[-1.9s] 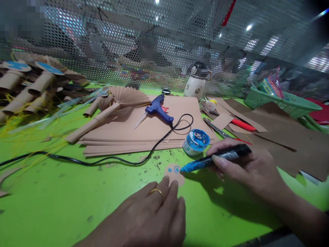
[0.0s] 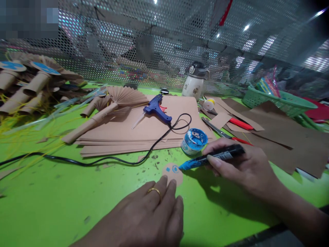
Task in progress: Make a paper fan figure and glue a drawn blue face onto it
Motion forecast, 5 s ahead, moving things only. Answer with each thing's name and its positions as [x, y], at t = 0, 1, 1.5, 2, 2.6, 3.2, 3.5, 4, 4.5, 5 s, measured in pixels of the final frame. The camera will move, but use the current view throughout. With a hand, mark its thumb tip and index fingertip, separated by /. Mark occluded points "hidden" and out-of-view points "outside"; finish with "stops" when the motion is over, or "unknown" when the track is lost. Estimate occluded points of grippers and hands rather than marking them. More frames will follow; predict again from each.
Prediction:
black marker with blue paint-covered tip: [212, 158] [214, 164] [215, 165] [215, 163] [220, 128] [243, 126] [208, 159] [200, 163] [200, 161] [199, 160]
left hand: [175, 220]/[178, 204] [178, 221]/[176, 205] [176, 216]/[176, 203] [177, 220]/[175, 205] [178, 227]/[182, 203] [176, 221]/[179, 209] [178, 222]/[178, 205] [171, 220]/[176, 205] [175, 217]/[176, 208] [174, 216]/[176, 208]
right hand: [209, 159]/[207, 159] [211, 165]/[209, 165] [212, 168]/[208, 167] [213, 164]/[211, 163] [217, 127]/[216, 128] [245, 122]/[242, 122] [207, 161]/[205, 157] [199, 168]/[196, 162] [198, 165]/[194, 160] [198, 166]/[195, 161]

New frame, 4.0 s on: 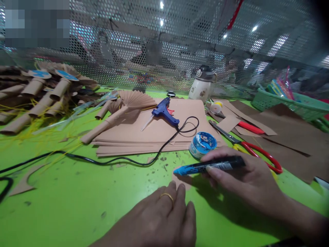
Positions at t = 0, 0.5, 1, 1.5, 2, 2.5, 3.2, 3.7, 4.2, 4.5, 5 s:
black marker with blue paint-covered tip: [210, 166] [209, 164] [209, 163] [209, 164] [212, 164] [212, 167] [215, 167] [214, 167] [216, 164] stops
right hand: [209, 172]/[206, 165] [207, 168]/[204, 163] [207, 169]/[204, 164] [208, 170]/[204, 164] [210, 167]/[208, 163] [210, 170]/[207, 167] [213, 169]/[211, 166] [211, 169]/[209, 166] [213, 166]/[211, 164] stops

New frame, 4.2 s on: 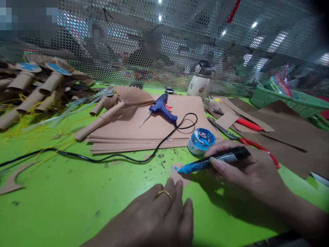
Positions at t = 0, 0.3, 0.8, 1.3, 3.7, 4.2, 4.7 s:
black marker with blue paint-covered tip: [214, 161] [213, 158] [213, 160] [212, 157] hidden [213, 156] [207, 160]

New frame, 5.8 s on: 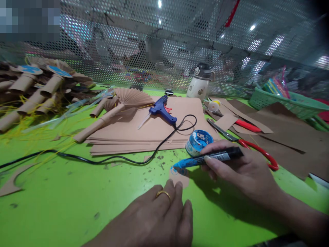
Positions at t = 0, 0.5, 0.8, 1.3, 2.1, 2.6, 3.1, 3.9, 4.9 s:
right hand: [206, 161]/[204, 157] [209, 158]/[208, 156] [207, 161]/[204, 158] [210, 157]/[209, 158] [211, 158]/[209, 158] [206, 162]/[204, 159] [211, 159]/[209, 158] [211, 161]/[210, 160] [210, 163]/[210, 164]

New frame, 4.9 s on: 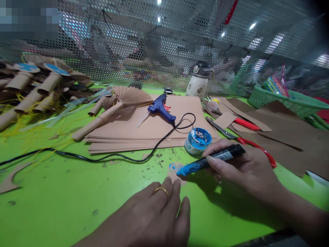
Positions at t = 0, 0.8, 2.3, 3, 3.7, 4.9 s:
black marker with blue paint-covered tip: [211, 160] [209, 160] [208, 159] [231, 131] [253, 133] [208, 164]
left hand: [183, 219]/[182, 205] [184, 218]/[181, 207] [176, 221]/[182, 205] [182, 221]/[181, 204] [181, 222]/[183, 207] [179, 220]/[184, 207]
right hand: [208, 160]/[207, 161] [207, 161]/[205, 160] [208, 161]/[205, 158] [229, 127]/[229, 129] [251, 128]/[253, 128] [206, 168]/[204, 163]

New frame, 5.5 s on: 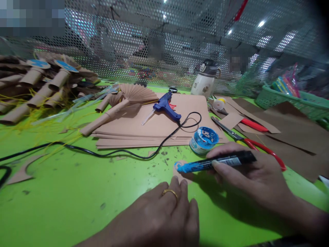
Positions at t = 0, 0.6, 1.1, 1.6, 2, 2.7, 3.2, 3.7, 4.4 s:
black marker with blue paint-covered tip: [216, 163] [217, 159] [213, 157] [212, 161] [215, 156] [215, 158] [214, 155] [211, 161] [212, 159]
right hand: [214, 166]/[213, 163] [215, 162]/[213, 157] [212, 163]/[208, 157] [210, 165]/[207, 160] [213, 160]/[210, 155] [214, 162]/[210, 157] [214, 161]/[210, 153] [210, 166]/[207, 159] [211, 163]/[208, 157]

